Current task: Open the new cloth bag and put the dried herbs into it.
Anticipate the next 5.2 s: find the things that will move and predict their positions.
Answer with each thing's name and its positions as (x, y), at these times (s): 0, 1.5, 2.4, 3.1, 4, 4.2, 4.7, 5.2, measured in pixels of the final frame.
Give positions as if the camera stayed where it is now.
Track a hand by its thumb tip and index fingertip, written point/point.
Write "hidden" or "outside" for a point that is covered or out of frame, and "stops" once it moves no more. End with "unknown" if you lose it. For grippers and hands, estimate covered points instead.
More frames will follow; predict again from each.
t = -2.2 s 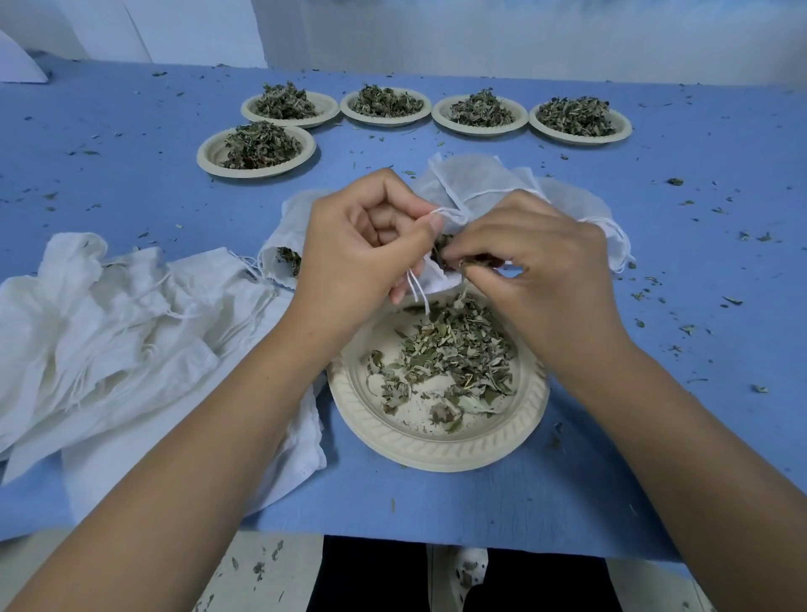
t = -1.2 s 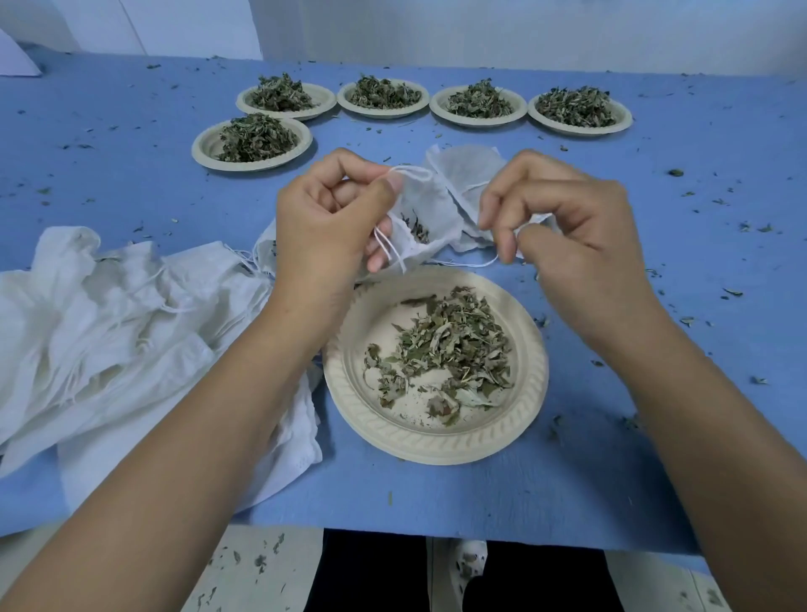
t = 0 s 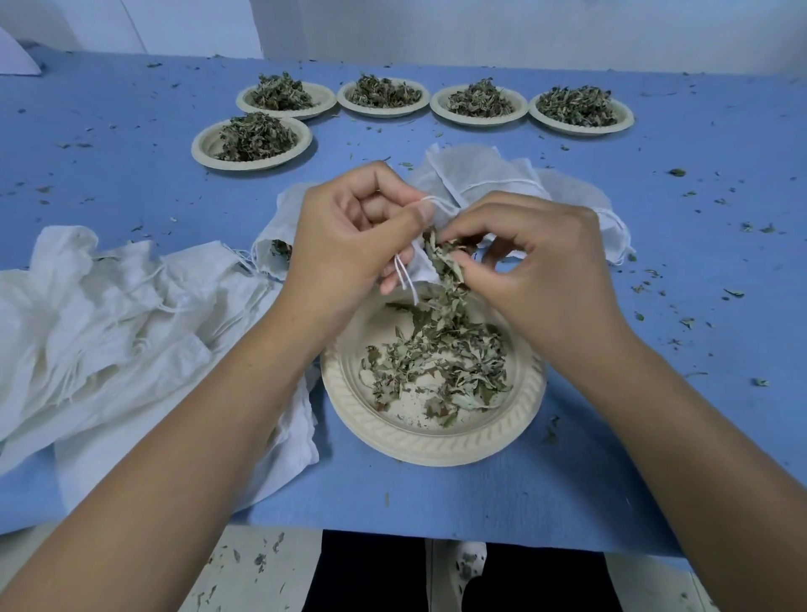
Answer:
white drawstring cloth bag: (426, 240) (433, 244) (420, 216) (426, 235) (427, 223) (425, 225) (422, 223) (438, 243)
dried green herbs: (444, 268) (433, 377) (433, 351) (443, 256) (429, 252) (428, 259) (419, 259) (443, 239)
left hand: (428, 206)/(421, 212) (438, 203)/(426, 213) (395, 177)/(394, 185) (422, 205)/(420, 216) (410, 187)/(407, 201) (416, 191)/(413, 201) (408, 182)/(402, 197) (428, 203)/(423, 216)
right hand: (450, 246)/(438, 234) (398, 282)/(381, 275) (414, 331)/(410, 317) (432, 253)/(430, 240) (442, 224)/(472, 216) (432, 240)/(424, 246) (424, 247)/(433, 249) (462, 211)/(465, 221)

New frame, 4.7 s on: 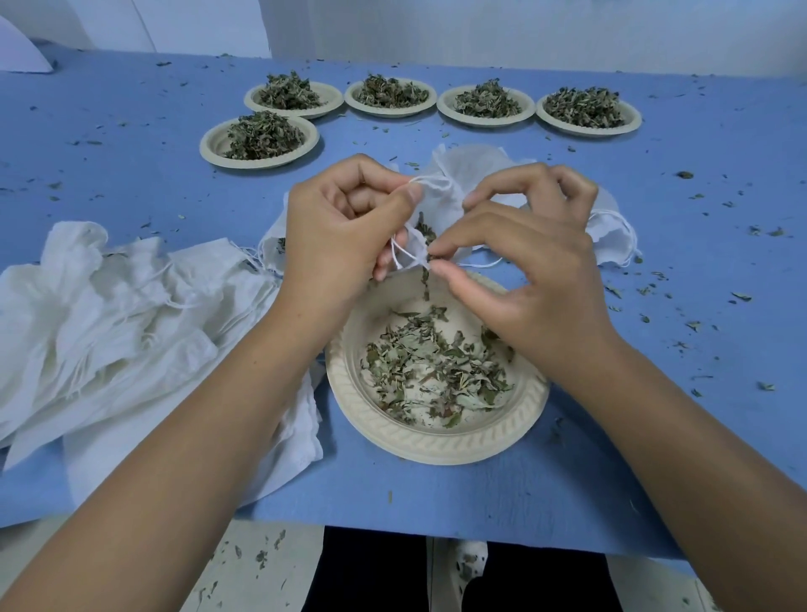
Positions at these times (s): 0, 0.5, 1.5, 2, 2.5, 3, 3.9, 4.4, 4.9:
white drawstring cloth bag: (429, 222) (444, 243) (419, 215) (430, 230) (432, 238) (435, 245) (438, 223) (436, 224) (441, 230)
dried green herbs: (426, 259) (450, 238) (430, 357) (460, 233) (442, 239) (443, 247) (437, 378) stops
left hand: (416, 181)/(410, 196) (435, 203)/(430, 215) (388, 173)/(387, 186) (422, 198)/(417, 209) (426, 193)/(417, 208) (435, 207)/(430, 215) (423, 191)/(416, 203) (426, 192)/(419, 206) (441, 208)/(435, 216)
right hand: (431, 246)/(440, 248) (469, 211)/(472, 221) (401, 375)/(372, 334) (449, 251)/(486, 214) (432, 262)/(431, 226) (455, 235)/(450, 243) (453, 236)/(453, 216) (446, 246)/(434, 228) (444, 250)/(434, 254)

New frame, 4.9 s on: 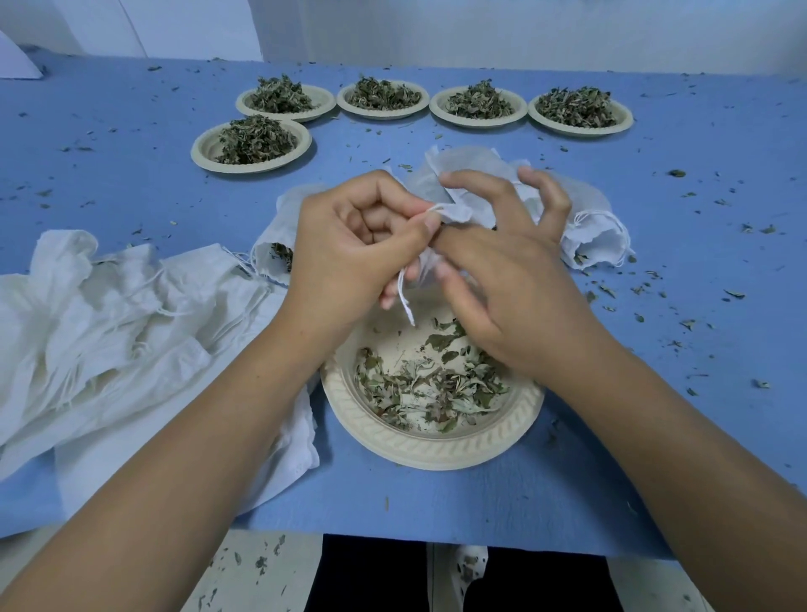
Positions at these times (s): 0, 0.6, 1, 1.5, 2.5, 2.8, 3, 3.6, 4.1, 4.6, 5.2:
white drawstring cloth bag: (434, 233) (426, 219) (426, 217) (427, 216) (432, 243) (429, 244) (430, 236) (429, 219) (427, 219) (425, 216) (423, 214)
dried green herbs: (431, 382) (431, 382) (409, 373) (437, 349) (445, 258) (441, 257) (407, 383) (407, 383) (412, 385) (405, 387) (405, 387)
left hand: (434, 211)/(428, 220) (395, 186)/(394, 194) (393, 184)/(392, 192) (393, 182)/(388, 192) (426, 209)/(421, 219) (430, 209)/(424, 220) (418, 199)/(411, 212) (400, 185)/(398, 197) (394, 184)/(393, 195) (390, 183)/(388, 193) (388, 185)/(387, 191)
right hand: (438, 254)/(427, 258) (530, 173)/(474, 232) (430, 350)/(429, 325) (432, 350)/(417, 338) (453, 254)/(435, 245) (455, 251)/(440, 259) (518, 248)/(460, 241) (478, 306)/(454, 331) (468, 323)/(430, 359) (503, 306)/(475, 345) (426, 356)/(409, 347)

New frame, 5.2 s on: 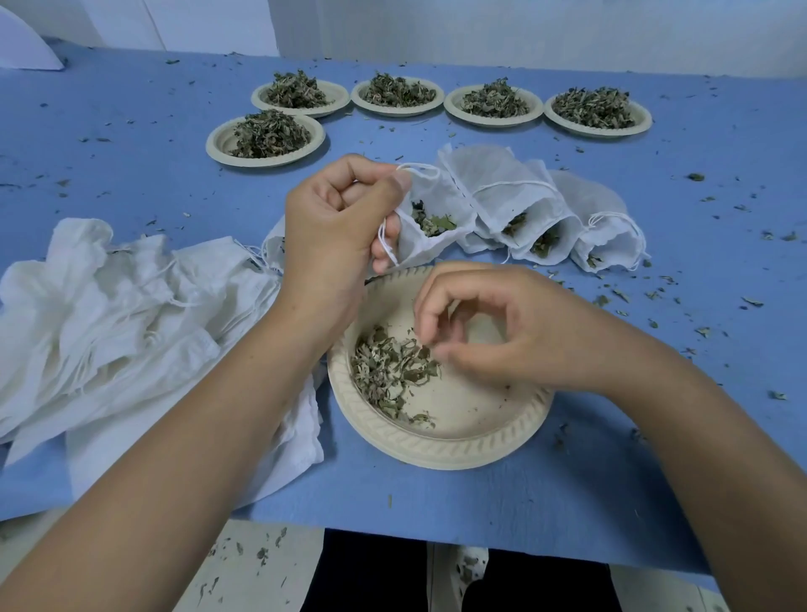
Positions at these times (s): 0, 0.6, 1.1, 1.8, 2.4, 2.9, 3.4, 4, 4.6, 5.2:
white drawstring cloth bag: (436, 212) (439, 213) (448, 244) (447, 225) (446, 219) (445, 221) (446, 221) (449, 251) (444, 245) (448, 237)
dried green herbs: (393, 371) (411, 362) (456, 240) (388, 379) (388, 379) (383, 377) (417, 330) (469, 250) (451, 249) (448, 248)
left hand: (402, 182)/(400, 189) (408, 182)/(404, 192) (448, 213)/(442, 222) (427, 190)/(416, 203) (414, 181)/(400, 195) (418, 182)/(409, 194) (418, 184)/(405, 197) (450, 215)/(441, 224) (437, 206)/(431, 218) (435, 199)/(425, 212)
right hand: (435, 355)/(417, 346) (420, 362)/(411, 357) (453, 257)/(450, 261) (494, 217)/(459, 233) (400, 363)/(429, 416) (383, 415)/(348, 364) (401, 364)/(404, 338) (458, 264)/(450, 239) (451, 265)/(460, 247) (496, 220)/(460, 239)

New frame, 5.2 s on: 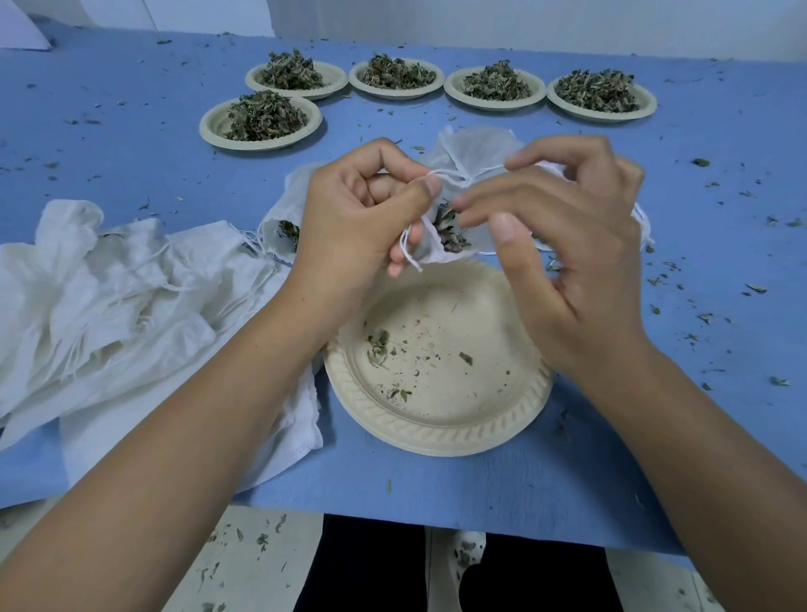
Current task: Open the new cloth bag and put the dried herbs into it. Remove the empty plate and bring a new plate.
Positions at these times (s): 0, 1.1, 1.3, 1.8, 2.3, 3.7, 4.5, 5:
white drawstring cloth bag: (448, 218) (445, 204) (448, 207) (448, 206) (442, 210) (425, 115) (399, 122) (411, 115)
paper plate of dried herbs: (260, 122) (260, 122) (260, 122) (260, 122) (260, 122) (254, 114) (288, 53) (443, 270)
bunch of dried green herbs: (265, 116) (265, 116) (265, 116) (265, 116) (265, 116) (259, 107) (291, 48) (440, 255)
left hand: (434, 179)/(425, 191) (418, 163)/(407, 178) (422, 166)/(408, 179) (423, 165)/(412, 178) (430, 178)/(421, 191) (249, 134)/(241, 136) (252, 94)/(251, 88) (330, 260)/(341, 262)
right hand: (498, 198)/(460, 220) (435, 282)/(454, 358) (416, 324)/(409, 331) (397, 405)/(380, 397) (439, 249)/(455, 196) (491, 153)/(504, 180) (461, 153)/(466, 177) (532, 226)/(517, 207)

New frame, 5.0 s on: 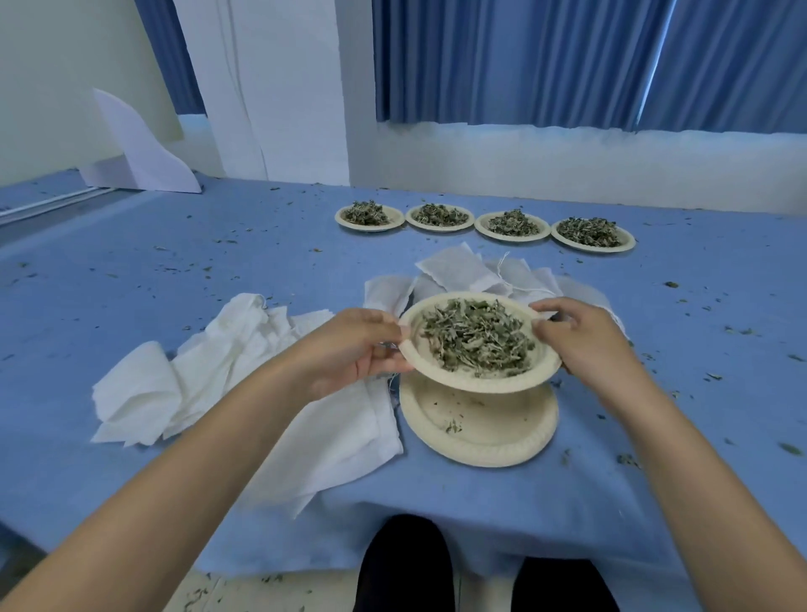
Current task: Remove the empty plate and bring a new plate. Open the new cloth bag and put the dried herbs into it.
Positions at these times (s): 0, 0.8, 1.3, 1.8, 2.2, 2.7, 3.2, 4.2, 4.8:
paper plate of dried herbs: (479, 342) (475, 400) stops
white drawstring cloth bag: (330, 429) (331, 413) (435, 336) (457, 313) (470, 334) (453, 310) (432, 310) (457, 357) (452, 357)
bunch of dried green herbs: (477, 334) (473, 390) (473, 390) (473, 390) (473, 390) (473, 390) (464, 373) (488, 304) (490, 311)
left hand: (410, 334)/(416, 335) (327, 331)/(335, 340) (477, 273)/(479, 283) (452, 265)/(457, 265) (478, 305)/(480, 291) (448, 282)/(458, 280) (446, 281)/(433, 277) (467, 322)/(483, 317) (473, 300)/(479, 303)
right hand: (534, 320)/(524, 309) (546, 338)/(544, 346) (473, 295)/(473, 299) (509, 291)/(507, 291) (488, 301)/(490, 297) (491, 298)/(500, 301) (443, 374)/(433, 361) (488, 312)/(506, 300) (496, 309)/(504, 306)

